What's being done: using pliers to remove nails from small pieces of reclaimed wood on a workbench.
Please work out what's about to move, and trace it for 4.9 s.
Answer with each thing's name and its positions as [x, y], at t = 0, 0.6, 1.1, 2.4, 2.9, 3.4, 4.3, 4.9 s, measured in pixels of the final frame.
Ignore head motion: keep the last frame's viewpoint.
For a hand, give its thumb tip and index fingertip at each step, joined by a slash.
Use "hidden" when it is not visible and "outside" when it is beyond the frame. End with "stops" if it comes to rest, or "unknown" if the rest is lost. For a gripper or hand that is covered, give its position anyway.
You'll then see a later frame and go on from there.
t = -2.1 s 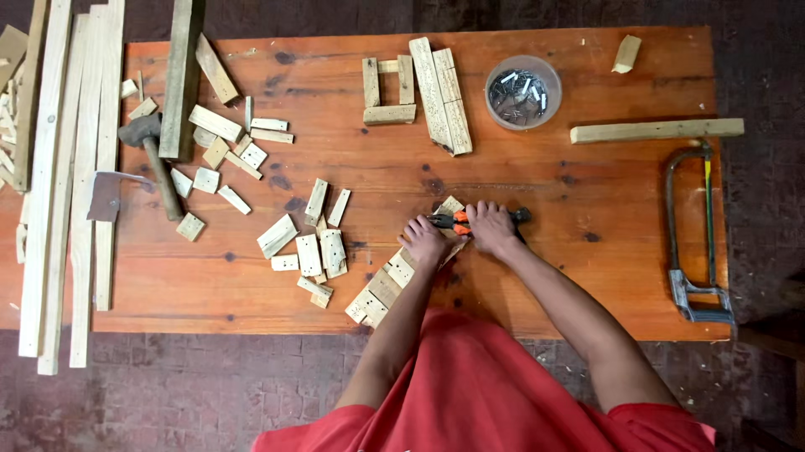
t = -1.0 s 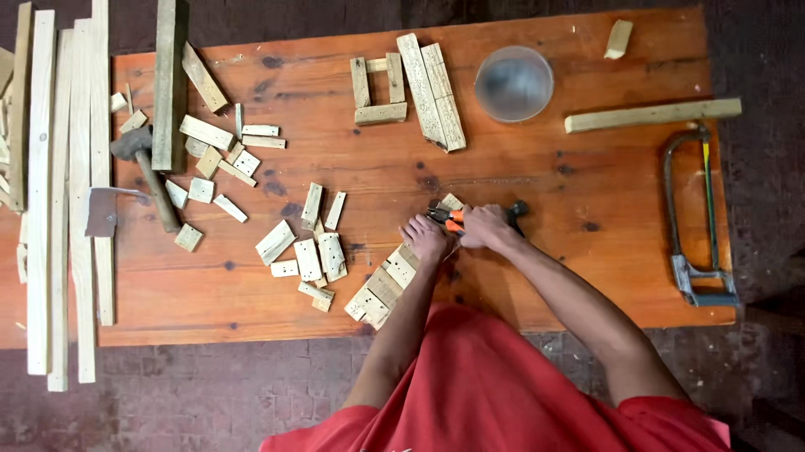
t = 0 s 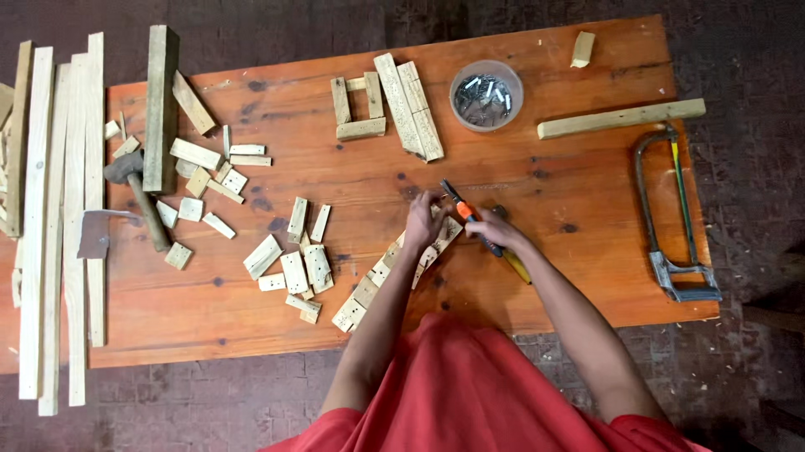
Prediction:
orange and black pliers: [467, 213] [497, 202] [511, 200] [427, 213] [393, 252] [439, 265] stops
small brown wood slat: hidden hidden hidden [376, 226] [309, 260] stops
left hand: [453, 209]/[440, 199] [458, 150]/[455, 153] [488, 101]/[487, 98] [357, 236]/[354, 229] [280, 258]/[273, 256] [333, 247]/[334, 243] [420, 262]/[393, 236] [428, 263]/[397, 233]
right hand: [458, 235]/[462, 231] [490, 219]/[486, 215] [505, 216]/[497, 214] [416, 229]/[413, 218] [384, 270]/[381, 255] [429, 287]/[430, 270] [439, 289]/[453, 267] [440, 290]/[454, 264]

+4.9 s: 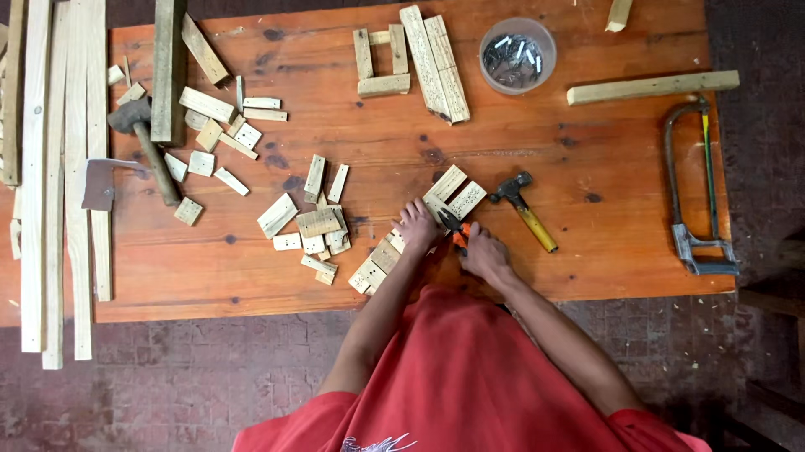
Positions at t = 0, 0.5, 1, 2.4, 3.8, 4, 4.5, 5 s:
orange and black pliers: [460, 232] [462, 232] [457, 235] [462, 232] [476, 217] [481, 212] [495, 201] [530, 195]
left hand: [448, 230]/[417, 199] [439, 229]/[418, 199] [442, 200]/[423, 201] [438, 190]/[429, 195] [437, 191]/[426, 192] [449, 184]/[444, 185] [480, 174]/[477, 177] [500, 105]/[496, 109]
right hand: [459, 257]/[475, 233] [462, 254]/[476, 230] [448, 260]/[471, 238] [453, 253]/[477, 233] [473, 228]/[476, 228] [478, 224]/[484, 226] [487, 211]/[488, 216] [524, 206]/[513, 205]

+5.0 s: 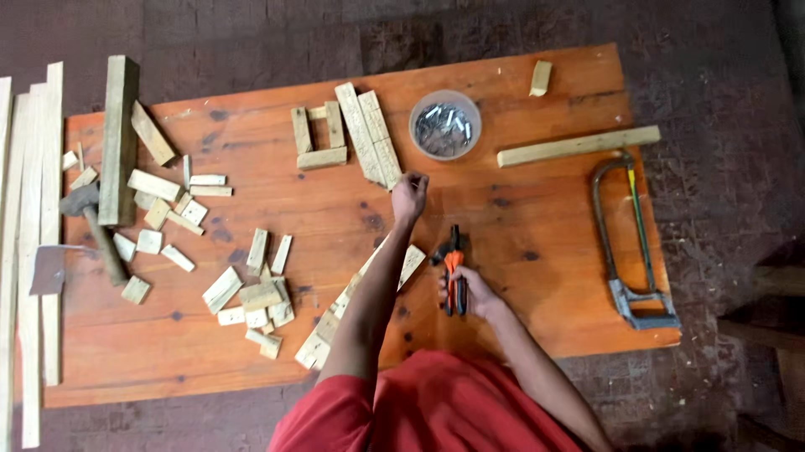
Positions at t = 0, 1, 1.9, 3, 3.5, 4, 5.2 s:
orange and black pliers: [454, 266] [401, 286] [377, 273] [380, 277] [383, 273] [387, 270] [425, 277]
left hand: [426, 177]/[424, 180] [355, 267]/[350, 263] [361, 289]/[346, 280] [380, 290]/[351, 275] [384, 288]/[348, 276] [383, 287]/[351, 277] [381, 285]/[354, 272]
right hand: [447, 279]/[441, 276] [401, 309]/[410, 282] [395, 290]/[389, 265] [395, 296]/[392, 272] [380, 294]/[393, 269] [404, 286]/[395, 257] [420, 293]/[423, 281]

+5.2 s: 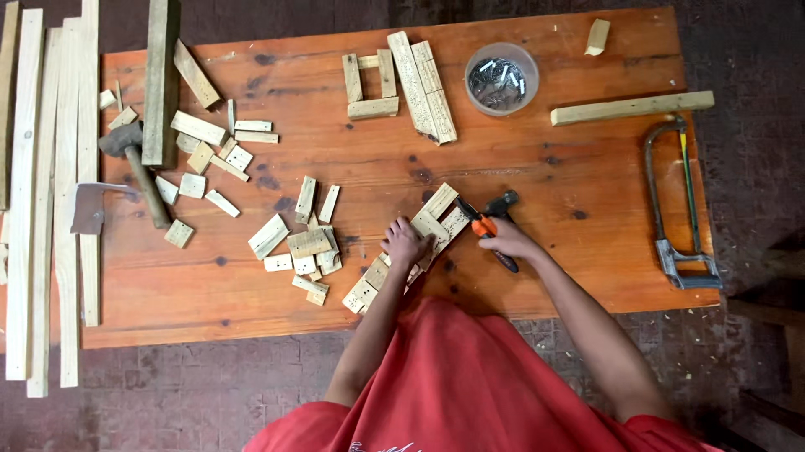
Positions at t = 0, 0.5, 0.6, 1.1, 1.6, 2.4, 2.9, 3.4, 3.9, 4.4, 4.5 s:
orange and black pliers: [484, 229] [490, 216] [490, 211] [526, 199] [530, 195] [474, 216] [439, 213] [347, 227] [330, 226] [432, 249] [442, 259]
small pale wood slat with nail holes: [430, 227] hidden hidden hidden hidden [433, 224] [394, 224] [318, 242] [303, 240] stops
left hand: [436, 237]/[407, 224] [472, 197]/[469, 195] [474, 192]/[472, 194] [494, 127]/[491, 131] [491, 88]/[487, 93] [425, 206]/[423, 202] [381, 213]/[381, 206] [297, 239]/[297, 231] [276, 237]/[278, 230] [373, 239]/[377, 235] [385, 242]/[383, 231]
right hand: [480, 244]/[480, 234] [481, 228]/[480, 221] [486, 224]/[482, 217] [518, 205]/[516, 207] [522, 203]/[510, 201] [456, 224]/[456, 223] [430, 228]/[427, 217] [340, 242]/[339, 233] [322, 241]/[321, 231] [426, 266]/[424, 259] [436, 276]/[435, 263]

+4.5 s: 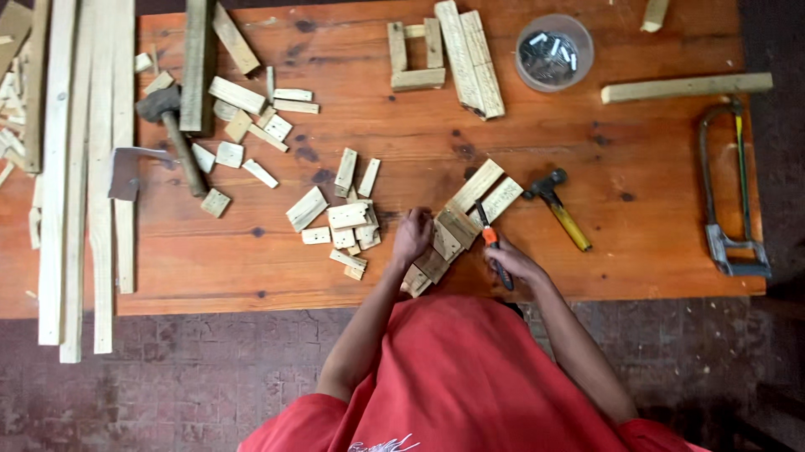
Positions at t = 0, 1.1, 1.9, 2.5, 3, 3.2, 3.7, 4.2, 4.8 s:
orange and black pliers: [491, 240] [485, 246] [485, 242] [482, 240] [513, 221] [521, 207] [549, 178] [577, 179] [545, 192]
left hand: [431, 221]/[429, 210] [478, 252]/[443, 206] [475, 246]/[443, 209] [467, 244]/[445, 208] [488, 205]/[481, 197] [505, 189]/[499, 190] [532, 128]/[527, 134] [556, 69]/[551, 75] [491, 137]/[488, 134]
right hand: [484, 256]/[481, 244] [487, 270]/[501, 249] [490, 266]/[500, 235] [485, 258]/[495, 236] [506, 236]/[505, 226] [515, 223]/[509, 210] [542, 192]/[536, 190] [571, 191]/[565, 189] [539, 206]/[534, 204]

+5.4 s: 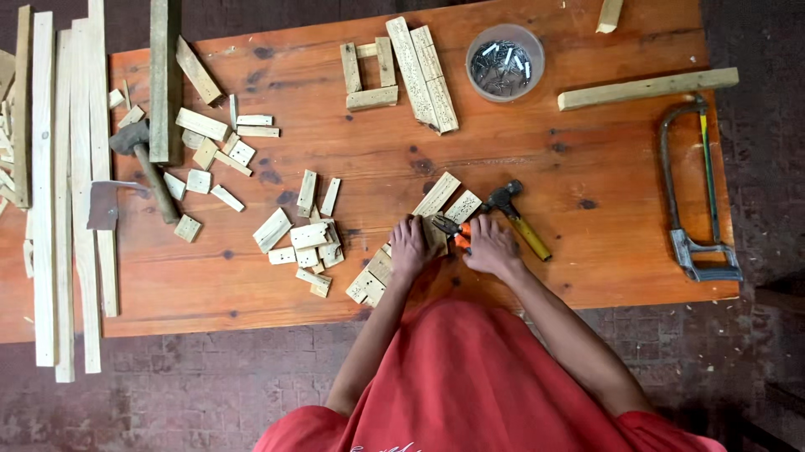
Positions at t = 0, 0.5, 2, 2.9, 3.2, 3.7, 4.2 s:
orange and black pliers: [459, 234] [446, 229] [446, 227] [449, 224] [456, 230] [475, 213] [507, 200]
left hand: [443, 247]/[419, 216] [439, 250]/[408, 213] [434, 236]/[408, 216] [433, 236]/[409, 214] [433, 217]/[427, 210] [444, 175]/[441, 179] [475, 106]/[472, 111]
right hand: [464, 258]/[473, 229] [451, 253]/[459, 222] [452, 246]/[457, 222] [447, 245]/[453, 221] [449, 246]/[454, 222] [469, 232]/[467, 216] [500, 217]/[498, 210]

